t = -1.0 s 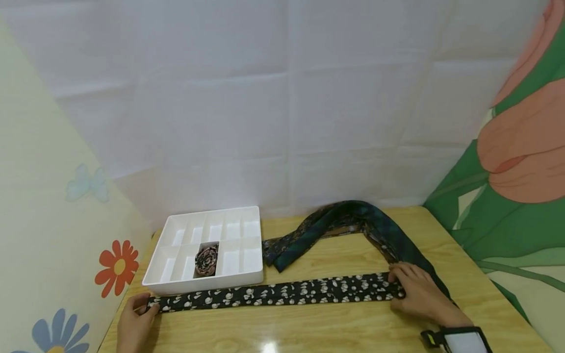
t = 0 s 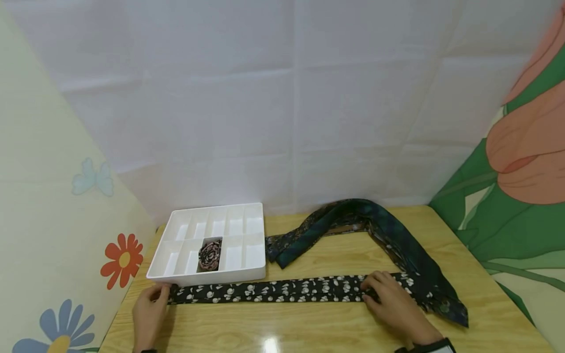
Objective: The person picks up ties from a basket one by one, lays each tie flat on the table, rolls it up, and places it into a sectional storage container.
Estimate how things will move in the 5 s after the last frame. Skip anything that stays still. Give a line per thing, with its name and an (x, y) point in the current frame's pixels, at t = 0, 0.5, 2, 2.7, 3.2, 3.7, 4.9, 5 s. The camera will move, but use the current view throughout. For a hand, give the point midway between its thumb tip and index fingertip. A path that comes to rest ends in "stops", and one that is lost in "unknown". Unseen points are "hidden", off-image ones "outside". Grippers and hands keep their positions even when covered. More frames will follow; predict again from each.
black tie with white floral print: (290, 291) (292, 290) (324, 287) (307, 292) (308, 293) (308, 292) (313, 295) (313, 295)
left hand: (179, 288) (187, 292) (222, 298) (228, 311) (232, 306) (245, 307) (254, 311) (255, 311)
right hand: (372, 298) (350, 298) (282, 300) (242, 308) (236, 306) (243, 307) (254, 309) (254, 309)

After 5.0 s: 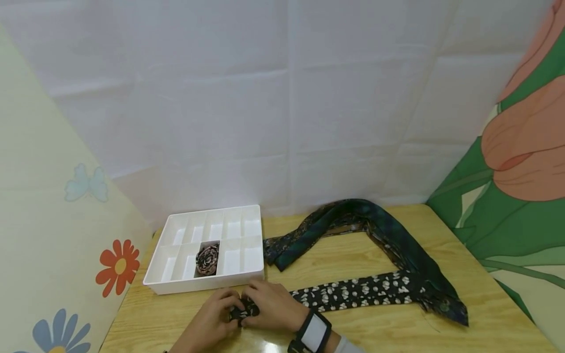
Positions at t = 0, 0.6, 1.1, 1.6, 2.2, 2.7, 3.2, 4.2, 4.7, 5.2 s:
left hand: (254, 315) (256, 314) (261, 314) (260, 317) (265, 317) (268, 315) (270, 318) (277, 319) stops
right hand: (254, 313) (257, 311) (261, 312) (265, 313) (267, 314) (270, 314) (271, 316) (275, 316) (279, 318) (280, 319)

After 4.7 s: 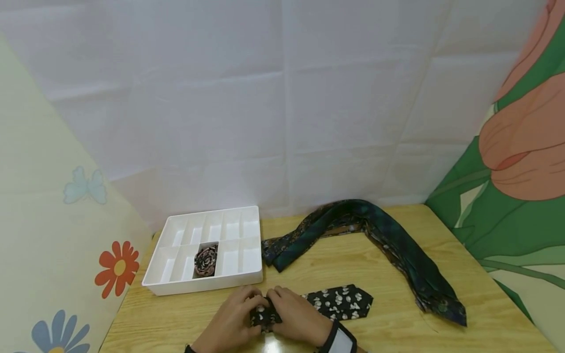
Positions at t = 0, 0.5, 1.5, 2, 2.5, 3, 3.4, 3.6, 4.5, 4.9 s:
black tie with white floral print: (318, 301) (318, 302) (269, 315) (271, 314) (270, 315) (275, 318) stops
left hand: (277, 320) (278, 320) (280, 317) (282, 317) (284, 317) (284, 320) (287, 319) stops
right hand: (277, 318) (278, 319) (280, 317) (281, 316) (282, 317) (292, 317) (289, 321) (296, 321) (295, 320) (290, 321)

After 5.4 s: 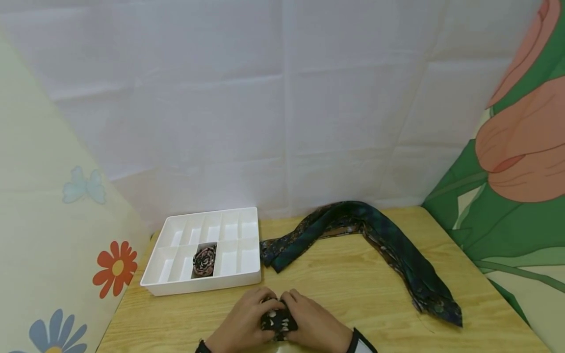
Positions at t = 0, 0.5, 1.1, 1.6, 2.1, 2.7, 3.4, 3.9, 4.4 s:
black tie with white floral print: (278, 321) (278, 319) (282, 320) (283, 319) (284, 318) (277, 310) (263, 287) (224, 254) (219, 247)
left hand: (292, 322) (293, 322) (295, 322) (297, 323) (302, 316) (293, 297) (278, 282) (237, 249) (229, 244)
right hand: (291, 323) (291, 319) (294, 319) (295, 320) (292, 320) (292, 307) (282, 284) (270, 257) (267, 256)

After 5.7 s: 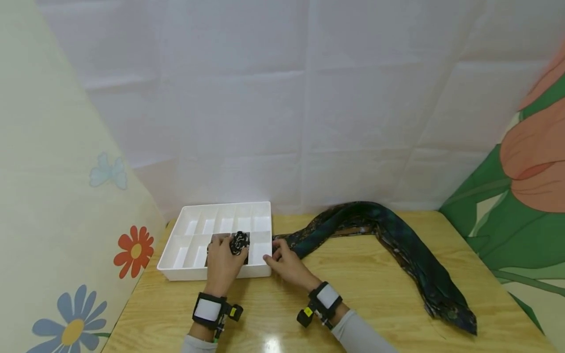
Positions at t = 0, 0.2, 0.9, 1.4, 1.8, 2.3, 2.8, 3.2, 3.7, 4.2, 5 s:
dark green and navy striped tie: (381, 215) (381, 215) (379, 214) (370, 220) (359, 245) (317, 267) (308, 280) (305, 284) (304, 288) (301, 291) (299, 291)
left hand: (250, 245) (251, 247) (281, 266) (285, 278) (252, 283) (217, 286) (205, 286) (201, 287) (192, 288) (181, 290) (176, 288)
right hand: (279, 250) (285, 246) (306, 261) (307, 268) (327, 263) (339, 260) (375, 264) (396, 271) (413, 279) (420, 287) (411, 288)

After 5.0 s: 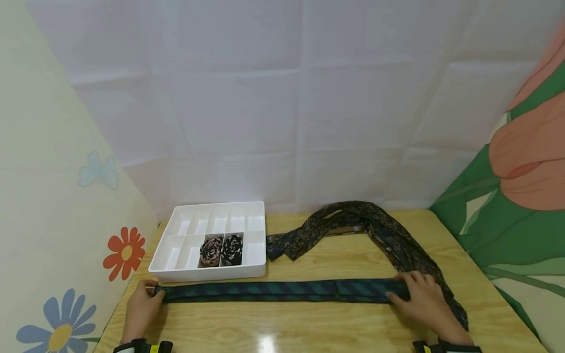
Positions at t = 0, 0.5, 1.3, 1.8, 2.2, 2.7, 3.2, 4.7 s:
dark green and navy striped tie: (293, 291) (293, 291) (287, 291) (316, 288) stops
left hand: (168, 290) (173, 292) (190, 285) (192, 287) (194, 287) (204, 286) (208, 287) (227, 296)
right hand: (404, 286) (398, 282) (305, 299) (284, 297) (276, 299) (272, 302) (266, 301) (240, 302)

